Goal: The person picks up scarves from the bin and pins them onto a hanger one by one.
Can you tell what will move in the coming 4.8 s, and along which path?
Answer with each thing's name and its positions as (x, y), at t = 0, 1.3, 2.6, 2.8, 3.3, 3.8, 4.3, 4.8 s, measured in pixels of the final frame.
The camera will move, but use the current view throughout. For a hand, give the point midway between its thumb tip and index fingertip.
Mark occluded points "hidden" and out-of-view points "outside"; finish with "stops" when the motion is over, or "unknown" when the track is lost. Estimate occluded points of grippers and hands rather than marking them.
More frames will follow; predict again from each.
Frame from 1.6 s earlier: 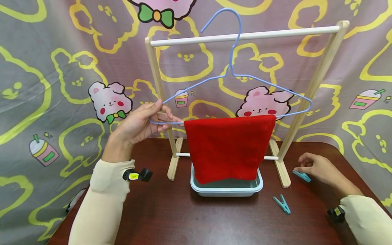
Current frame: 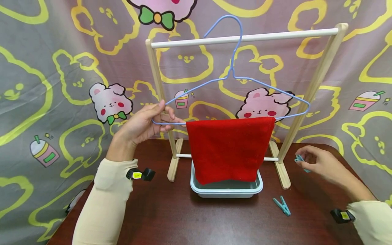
blue wire hanger: (232, 77) (234, 77) (239, 77) (239, 77) (244, 77) (246, 79) stops
red scarf: (228, 150) (229, 150) (232, 151) (232, 151) (234, 152) stops
teal clothespin: (302, 163) (273, 133) (214, 116) (210, 116) (206, 115) (203, 119) (204, 122) (204, 122)
left hand: (169, 110) (170, 110) (174, 109) (174, 109) (178, 109) stops
right hand: (298, 160) (272, 136) (213, 115) (209, 115) (205, 112) (202, 112) (203, 116) (202, 116)

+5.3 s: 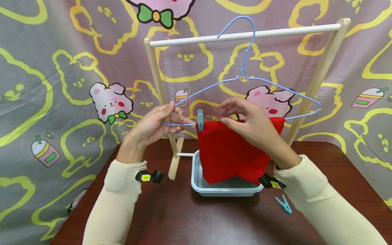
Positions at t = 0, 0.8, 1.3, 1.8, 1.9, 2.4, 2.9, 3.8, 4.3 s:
blue wire hanger: (243, 77) (241, 76) (237, 74) (235, 74) (235, 74) (237, 75) stops
teal clothespin: (284, 205) (284, 205) (284, 205) (284, 205) (284, 205) (284, 205) (282, 205) (283, 193) (281, 165)
right hand: (220, 115) (257, 129) (276, 147) (281, 175) (281, 179) (279, 192) (276, 195) (278, 188) (283, 167)

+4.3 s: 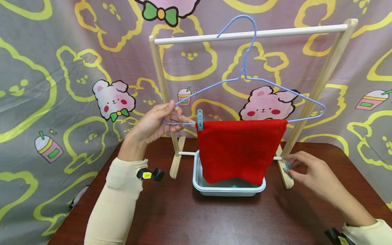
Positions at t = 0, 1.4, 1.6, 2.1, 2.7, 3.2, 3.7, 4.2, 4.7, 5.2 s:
blue wire hanger: (243, 77) (242, 77) (242, 77) (243, 77) (245, 80) (245, 83) (245, 83) (248, 85) stops
teal clothespin: (287, 165) (294, 123) (294, 119) (293, 116) (293, 120) (290, 123) (289, 123) (289, 127) stops
right hand: (286, 167) (299, 122) (300, 117) (300, 113) (299, 115) (294, 118) (292, 119) (290, 122) stops

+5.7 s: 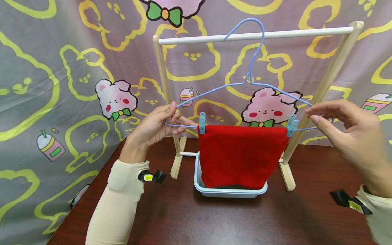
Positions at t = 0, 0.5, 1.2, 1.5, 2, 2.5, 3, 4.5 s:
blue wire hanger: (249, 82) (251, 83) (249, 84) (249, 87) (243, 85) (249, 77) (256, 65) (247, 55)
red scarf: (241, 156) (241, 157) (239, 157) (239, 158) (239, 157) (241, 153) (244, 146) (242, 125)
teal clothespin: (202, 123) (203, 124) (202, 124) (201, 126) (199, 127) (202, 117) (207, 107) (208, 90)
teal clothespin: (292, 126) (293, 127) (290, 128) (290, 131) (286, 129) (290, 125) (295, 116) (281, 99)
left hand: (174, 113) (174, 113) (174, 114) (174, 115) (179, 114) (170, 105) (168, 108) (171, 114)
right hand: (311, 114) (312, 104) (300, 116) (299, 120) (299, 116) (304, 110) (311, 102) (295, 84)

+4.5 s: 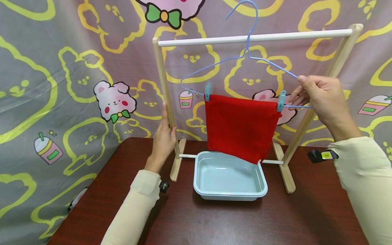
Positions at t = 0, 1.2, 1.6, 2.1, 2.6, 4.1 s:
blue wire hanger: (247, 56) (234, 73) (234, 74) (234, 74) (230, 69) (225, 76)
red scarf: (241, 127) (238, 133) (238, 132) (238, 132) (241, 124) (227, 129)
teal clothespin: (208, 92) (208, 101) (208, 100) (208, 99) (207, 94) (199, 100)
teal clothespin: (281, 101) (270, 109) (270, 109) (270, 108) (270, 97) (257, 115)
right hand: (294, 86) (279, 97) (279, 102) (282, 102) (282, 95) (269, 110)

